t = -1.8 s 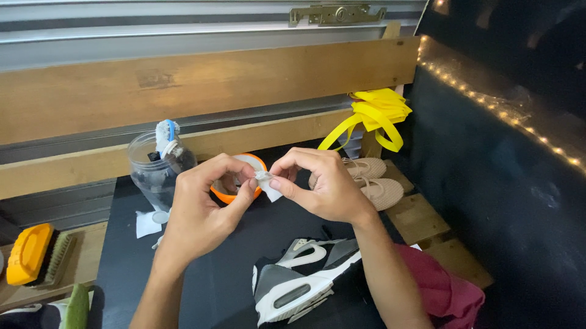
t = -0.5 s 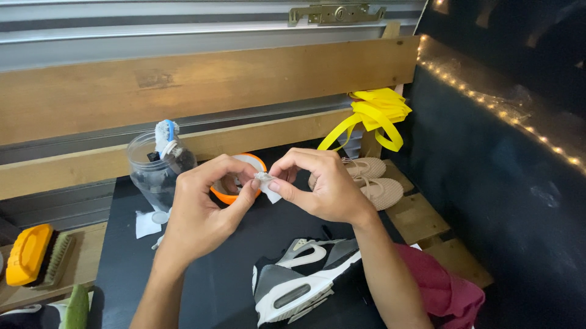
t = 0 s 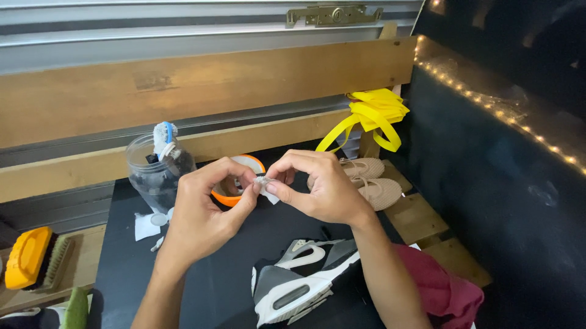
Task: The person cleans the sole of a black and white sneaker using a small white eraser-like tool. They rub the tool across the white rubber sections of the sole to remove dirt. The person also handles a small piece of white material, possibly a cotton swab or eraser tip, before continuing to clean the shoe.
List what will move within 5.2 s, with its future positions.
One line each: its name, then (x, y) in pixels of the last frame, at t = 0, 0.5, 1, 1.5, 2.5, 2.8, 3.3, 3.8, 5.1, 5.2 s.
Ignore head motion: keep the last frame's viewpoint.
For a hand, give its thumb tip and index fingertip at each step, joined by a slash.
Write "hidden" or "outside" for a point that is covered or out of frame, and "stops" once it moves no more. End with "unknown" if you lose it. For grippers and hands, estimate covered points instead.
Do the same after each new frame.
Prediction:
left hand: (257, 183)/(253, 191) (257, 187)/(250, 192) (255, 187)/(250, 191) (253, 189)/(252, 189) (260, 187)/(262, 184) (257, 182)/(260, 181) (260, 187)/(260, 183) (263, 183)/(260, 179) (270, 185)/(264, 180) (269, 184)/(263, 179)
right hand: (266, 185)/(267, 183) (266, 185)/(267, 184) (266, 186)/(267, 183) (265, 188)/(268, 187) (269, 184)/(273, 184) (266, 185)/(268, 183) (267, 182)/(268, 177) (271, 175)/(269, 168) (270, 190)/(265, 181) (268, 192)/(264, 181)

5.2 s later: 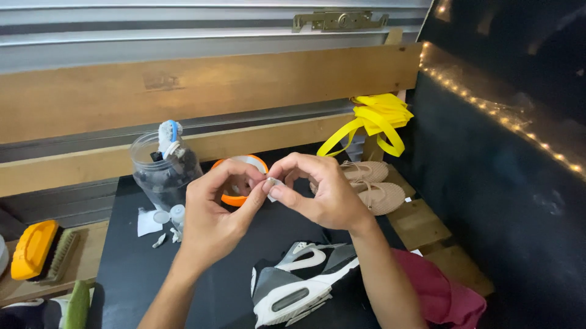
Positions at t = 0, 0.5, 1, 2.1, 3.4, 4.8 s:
small white cotton pad: (272, 187) (274, 189) (274, 186) (312, 167) (306, 190) (304, 283)
left hand: (270, 183)/(265, 178) (265, 186)/(260, 176) (267, 190)/(261, 174) (308, 300)/(300, 255) (298, 258)/(305, 244) (295, 255)/(298, 254)
right hand: (269, 190)/(265, 180) (276, 192)/(267, 181) (278, 179)/(269, 175) (312, 165)/(313, 157) (298, 194)/(293, 185) (295, 279)/(294, 273)

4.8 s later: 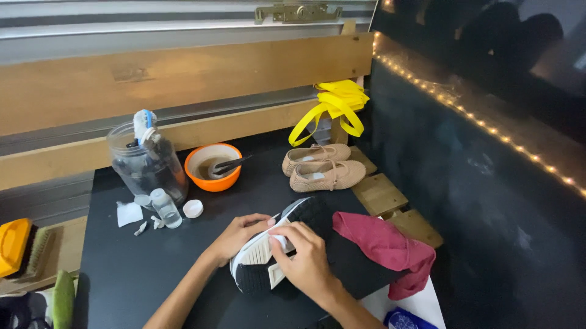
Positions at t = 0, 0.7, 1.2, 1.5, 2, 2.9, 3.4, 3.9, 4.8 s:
small white cotton pad: (282, 240) (281, 239) (280, 235) (278, 228) (276, 230) (280, 217) (272, 219) (319, 167) (317, 151)
left hand: (273, 222)/(276, 224) (270, 220)/(276, 223) (269, 217)/(272, 221) (271, 216)/(273, 221) (267, 213)/(271, 224) (285, 206)/(295, 202) (280, 204)/(288, 202) (289, 210)/(293, 203) (279, 207)/(289, 204)
right hand: (274, 238)/(273, 234) (276, 235)/(274, 230) (274, 234)/(271, 230) (272, 226)/(270, 222) (271, 230)/(267, 224) (273, 217)/(273, 213) (268, 217)/(264, 213) (314, 168)/(314, 164) (313, 153)/(312, 146)

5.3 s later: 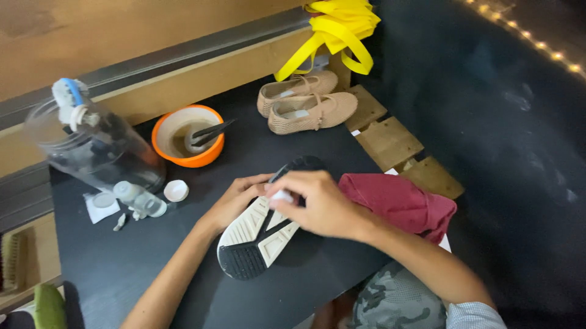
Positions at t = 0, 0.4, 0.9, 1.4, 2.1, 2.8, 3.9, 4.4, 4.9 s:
small white cotton pad: (282, 196) (266, 211) (260, 214) (258, 221) (263, 226) (268, 206) hidden hidden hidden
black and white sneaker: (271, 219) (271, 218) (272, 216) (271, 217) (271, 219) (283, 213) (286, 193) stops
left hand: (270, 187)/(280, 178) (271, 184)/(285, 179) (269, 180)/(281, 180) (270, 182)/(283, 179) (244, 188)/(259, 182) (276, 251)/(251, 204) (276, 232)/(255, 186) stops
right hand: (271, 201)/(267, 195) (255, 212)/(253, 210) (247, 217)/(244, 213) (249, 231)/(246, 219) (254, 229)/(246, 223) (267, 202)/(261, 203) (262, 199)/(264, 200) (266, 189)/(264, 192) (268, 193)/(267, 194)

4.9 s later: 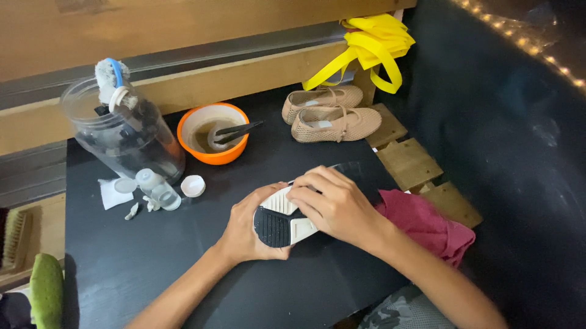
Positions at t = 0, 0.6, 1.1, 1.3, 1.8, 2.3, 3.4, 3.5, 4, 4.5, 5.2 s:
small white cotton pad: hidden (298, 209) (307, 205) (306, 205) (320, 193) hidden (284, 220) (285, 221) (290, 192) (287, 191) (287, 205)
right hand: (293, 196)/(292, 197) (290, 204)/(290, 210) (299, 202)/(295, 204) (301, 201)/(297, 201) (311, 193)/(309, 192) (292, 216)/(291, 220) (275, 215)/(275, 220) (275, 217)/(275, 221) (292, 196)/(288, 198) (286, 193)/(285, 195) (277, 203)/(277, 204)

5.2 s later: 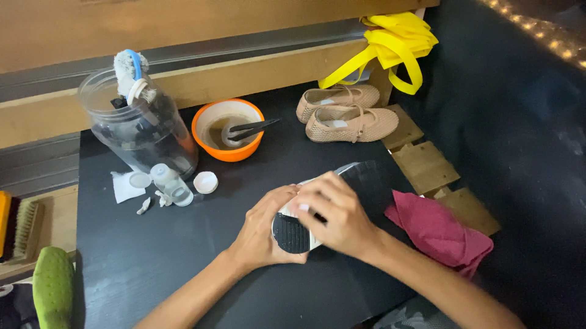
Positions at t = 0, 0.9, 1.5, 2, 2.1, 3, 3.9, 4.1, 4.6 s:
small white cotton pad: (303, 207) (320, 216) (332, 222) hidden hidden hidden hidden hidden hidden
left hand: (315, 250)/(298, 198) (314, 254)/(297, 200) (316, 249)/(295, 200) (317, 247)/(293, 200) (316, 240)/(293, 199) (313, 244)/(292, 199) (307, 241)/(287, 191) stops
right hand: (292, 205)/(292, 206) (306, 212)/(312, 210) (320, 219)/(322, 222) (312, 236)/(311, 236) (308, 237)/(307, 237) (298, 232)/(297, 232) (279, 248)/(283, 245) (297, 244)/(300, 247) (313, 226)/(315, 223)

